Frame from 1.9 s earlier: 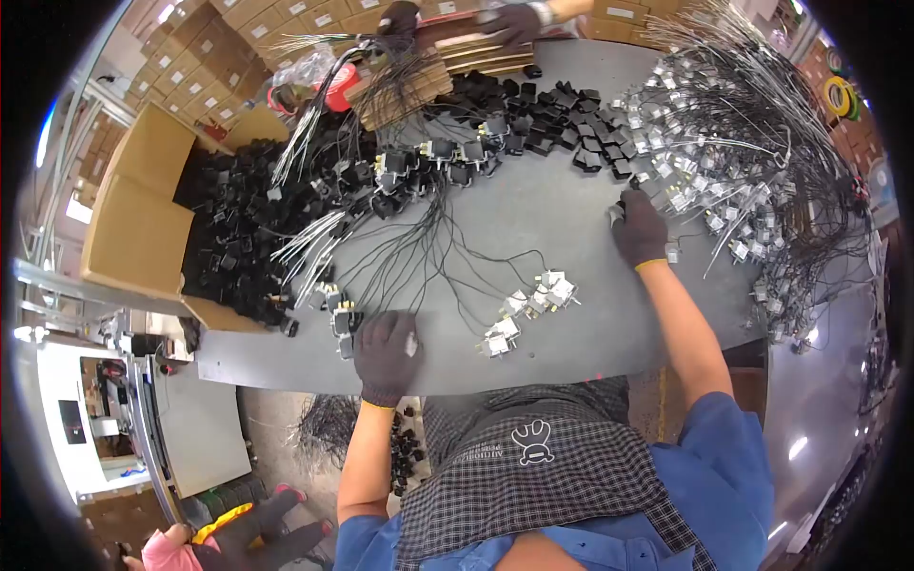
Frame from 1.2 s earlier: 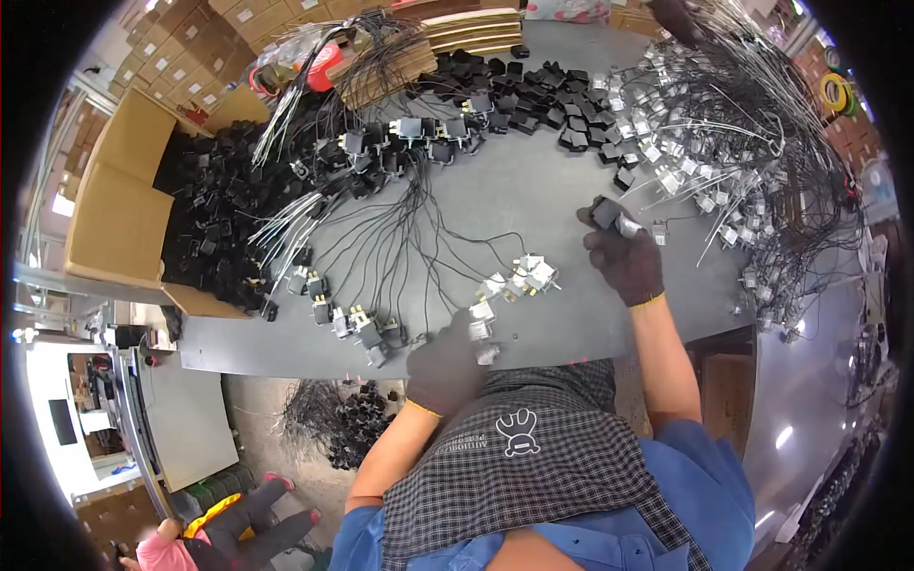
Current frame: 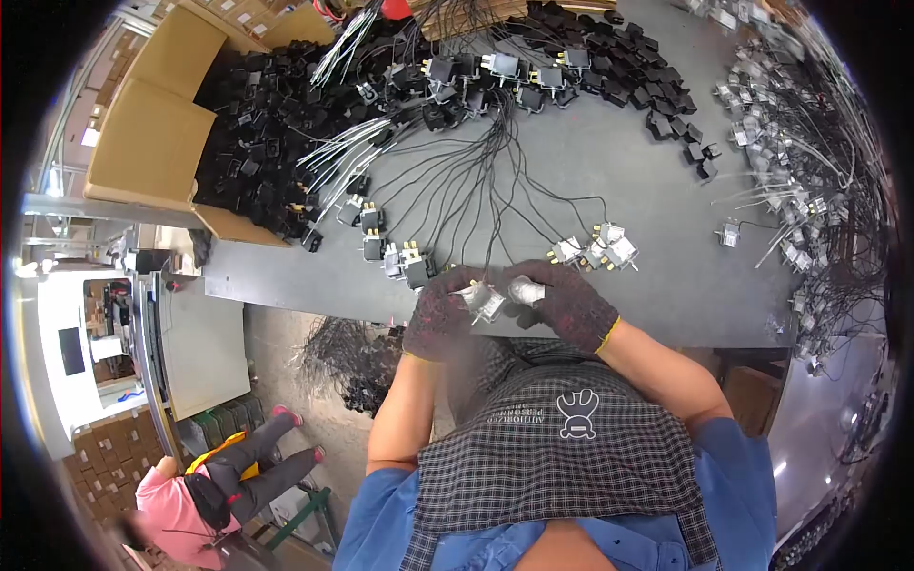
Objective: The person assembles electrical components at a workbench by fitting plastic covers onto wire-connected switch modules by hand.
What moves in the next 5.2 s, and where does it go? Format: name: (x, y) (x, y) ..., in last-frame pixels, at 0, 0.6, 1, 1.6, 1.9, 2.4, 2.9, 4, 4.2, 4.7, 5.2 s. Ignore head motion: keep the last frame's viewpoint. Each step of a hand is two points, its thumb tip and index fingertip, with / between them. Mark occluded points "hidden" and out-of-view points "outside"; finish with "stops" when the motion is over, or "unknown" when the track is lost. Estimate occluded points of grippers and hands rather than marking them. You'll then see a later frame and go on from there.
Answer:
white wired plug module: (486, 301) (495, 298) (494, 299) (509, 285) (497, 291) (508, 291) (479, 291) hidden hidden hidden hidden
white wired plug module: (568, 272) (568, 272) (568, 272) (568, 272) (568, 272) (568, 272) (568, 272) (568, 272) (555, 275) (528, 283) (507, 265)
black plastic cover: (511, 293) (517, 297) (511, 300) (516, 293) (503, 298) (512, 299) (482, 300) hidden hidden hidden hidden
black plastic cover: hidden hidden hidden hidden hidden hidden hidden (679, 198) (635, 248) (586, 257) (579, 270)
left hand: (487, 293)/(489, 279) (486, 309)/(481, 276) (491, 319)/(482, 277) (501, 308)/(510, 263) (483, 311)/(487, 265) (454, 309)/(430, 271) (476, 296)/(463, 258) (532, 302)/(521, 262) (562, 301)/(542, 252) (543, 298)/(521, 256) (528, 275)/(501, 240)
right hand: (519, 285)/(509, 275) (508, 281)/(500, 277) (499, 282)/(490, 278) (480, 237)/(461, 265) (472, 245)/(456, 279) (489, 269)/(487, 292) (607, 188)/(608, 166) (697, 199)/(670, 178) (660, 228)/(618, 222) (576, 278)/(581, 239) (570, 286)/(572, 253)

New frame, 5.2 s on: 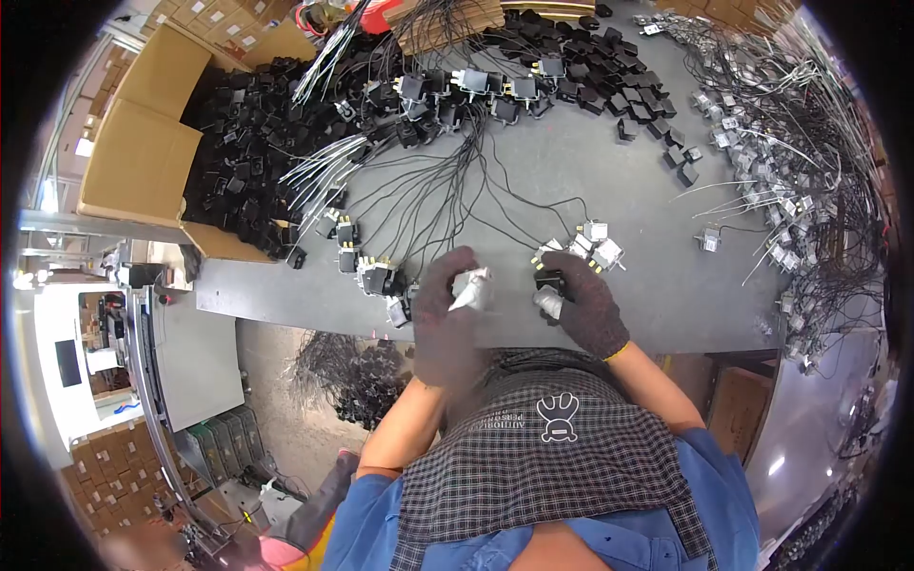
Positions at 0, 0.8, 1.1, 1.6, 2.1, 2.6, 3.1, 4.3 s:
white wired plug module: (470, 283) (460, 310) (451, 308) (447, 304) (449, 300) (472, 288) (452, 288) hidden
white wired plug module: (550, 253) (550, 253) (550, 253) (550, 253) (550, 253) (550, 253) (550, 253) (470, 285)
black plastic cover: (550, 283) (496, 300) (492, 305) (486, 306) (478, 311) (493, 311) (457, 310) hidden
black plastic cover: hidden hidden hidden hidden hidden hidden (644, 130) (575, 276)
left hand: (493, 291)/(468, 257) (470, 322)/(468, 288) (466, 319)/(468, 284) (463, 322)/(467, 284) (472, 333)/(453, 294) (474, 337)/(476, 290) (445, 318)/(447, 294) (462, 298)/(484, 276)
right hand: (541, 299)/(543, 266) (500, 283)/(486, 266) (490, 299)/(478, 265) (485, 300)/(472, 264) (475, 299)/(469, 270) (462, 262)/(452, 285) (634, 131)/(651, 119) (576, 293)/(573, 260)

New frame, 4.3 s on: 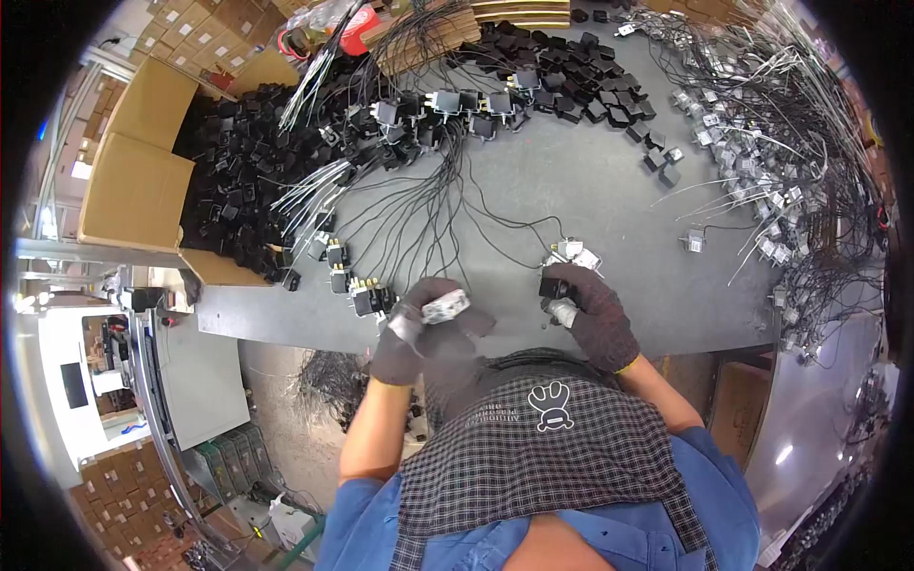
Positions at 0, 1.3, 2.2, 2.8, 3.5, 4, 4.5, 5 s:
white wired plug module: (447, 305) (443, 331) (447, 330) (460, 324) (449, 326) (453, 323) (458, 320) hidden
black plastic cover: (553, 288) (478, 325) (469, 336) (466, 331) (452, 333) (455, 332) (458, 331) hidden
left hand: (439, 318)/(462, 295) (442, 336)/(439, 313) (443, 343)/(447, 316) (465, 342)/(457, 300) (378, 351)/(376, 327) (466, 338)/(446, 301) (425, 322)/(409, 300) (439, 330)/(413, 309)
right hand: (555, 305)/(551, 273) (482, 329)/(473, 308) (461, 321)/(455, 324) (440, 280)/(420, 315) (434, 281)/(428, 315) (462, 321)/(451, 311) (654, 155)/(663, 149) (623, 172)/(636, 161)

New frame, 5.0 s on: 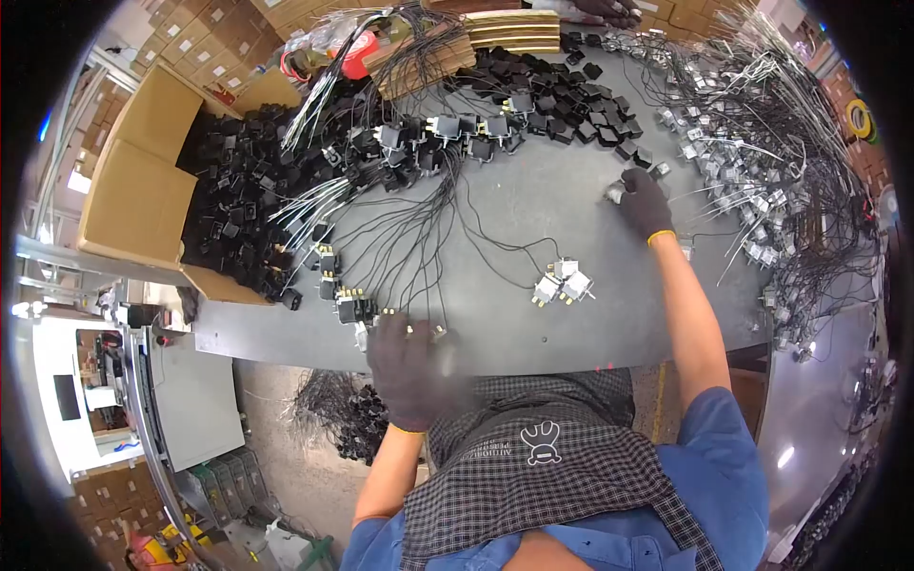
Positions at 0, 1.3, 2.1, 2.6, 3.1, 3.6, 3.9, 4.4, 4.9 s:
white wired plug module: (546, 290) (426, 340) (459, 340) (469, 339) (472, 335) (458, 343) stops
black plastic cover: (627, 183) (549, 314) (484, 323) (484, 342) (480, 340) (463, 348) stops
black plastic cover: hidden (656, 193) (656, 193) (656, 193) (656, 193) (656, 193) (656, 193) (660, 188) (635, 216)
left hand: (444, 343)/(419, 322) (419, 330)/(421, 313) (454, 347)/(456, 325) (471, 359)/(465, 321) (478, 367)/(473, 318) (401, 355)/(390, 330) (461, 350)/(441, 318) (433, 341)/(427, 307) (571, 334)/(556, 293)
right hand: (614, 188)/(626, 177) (552, 322)/(548, 296) (486, 315)/(473, 314) (473, 336)/(469, 340) (447, 320)/(436, 331) (430, 307)/(429, 338) (448, 323)/(440, 323) (671, 190)/(674, 178) (636, 215)/(644, 196)

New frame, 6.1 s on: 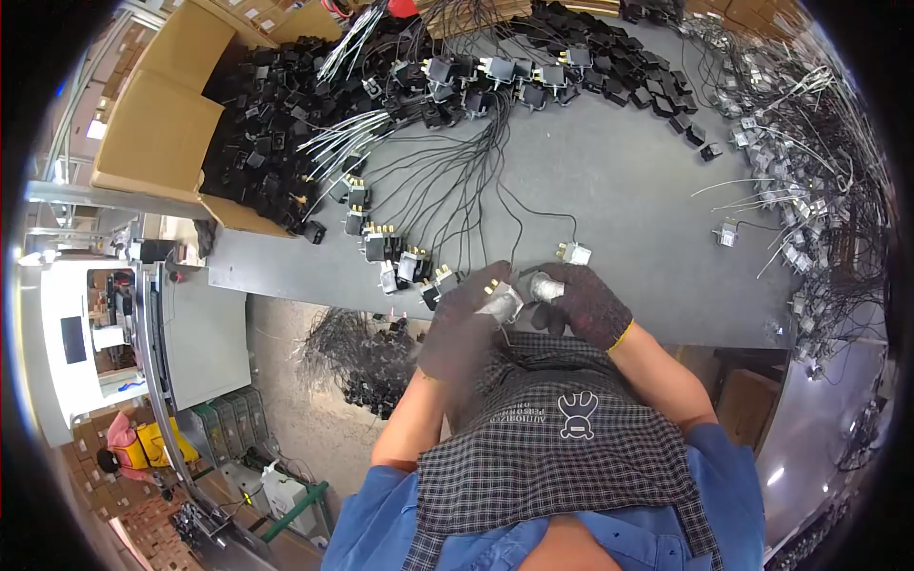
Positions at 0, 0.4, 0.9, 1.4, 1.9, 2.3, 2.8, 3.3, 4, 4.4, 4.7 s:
white wired plug module: (504, 301) (487, 295) (502, 298) (522, 296) (510, 290) (503, 290) (494, 289) (486, 288) hidden hidden hidden
white wired plug module: (576, 254) (576, 254) (576, 254) (576, 254) (576, 254) (576, 254) (576, 254) (585, 258) (484, 274) (507, 275) (511, 273)
black plastic cover: (528, 288) (519, 284) (516, 289) (528, 303) (511, 298) (505, 297) (497, 296) (490, 294) hidden hidden hidden
black plastic cover: (711, 151) (711, 151) (711, 151) (711, 151) (711, 151) (711, 151) (707, 152) (624, 231) (591, 255) (546, 287) (534, 291)
left hand: (506, 306)/(497, 267) (496, 307)/(480, 276) (500, 316)/(493, 276) (521, 316)/(523, 278) (433, 294)/(425, 271) (504, 287)/(508, 258) (493, 286)/(495, 252) (597, 283)/(572, 242) (482, 263)/(477, 248) (508, 262)/(503, 245) (501, 265)/(505, 254)
right hand: (534, 284)/(520, 283) (526, 279)/(513, 280) (515, 284)/(509, 295) (495, 245)/(478, 279) (492, 247)/(488, 282) (557, 236)/(554, 219) (707, 160)/(705, 142) (630, 241)/(625, 214) (596, 267)/(591, 230) (575, 259)/(543, 253) (552, 282)/(531, 259)

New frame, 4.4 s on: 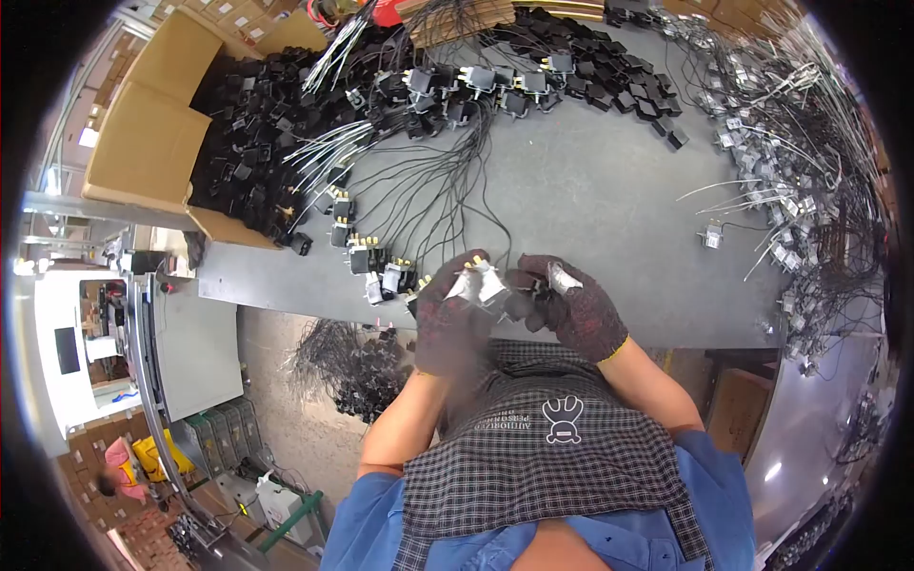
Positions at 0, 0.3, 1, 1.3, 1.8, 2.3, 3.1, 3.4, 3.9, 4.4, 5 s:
white wired plug module: (488, 284) (493, 282) (497, 285) (498, 288) (499, 288) (494, 285) (505, 287) (509, 288) (490, 286) (511, 298) (544, 323)
black plastic cover: (527, 295) (517, 300) (519, 279) (518, 283) (514, 292) (500, 291) (498, 295) (512, 296) (493, 294) (519, 297) (549, 324)
bundle of black wires with plugs: (470, 148) (470, 148) (470, 148) (470, 148) (470, 148) (470, 148) (470, 148) (470, 148) (470, 148) (467, 153) (497, 196)
left hand: (488, 273)/(484, 255) (482, 275)/(487, 263) (487, 281)/(482, 258) (489, 290)/(485, 259) (490, 310)/(484, 266) (484, 317)/(485, 267) (486, 246)/(485, 233) (482, 247)/(488, 229) (473, 240)/(474, 225) (435, 174)/(421, 150) (497, 203)/(471, 192)
right hand: (556, 267)/(524, 262) (533, 290)/(512, 268) (527, 268)/(512, 281) (517, 272)/(510, 287) (508, 289)/(502, 300) (473, 247)/(466, 279) (472, 273)/(473, 281) (487, 254)/(484, 282) (490, 240)/(462, 270) (529, 229)/(518, 215) (514, 183)/(510, 180)

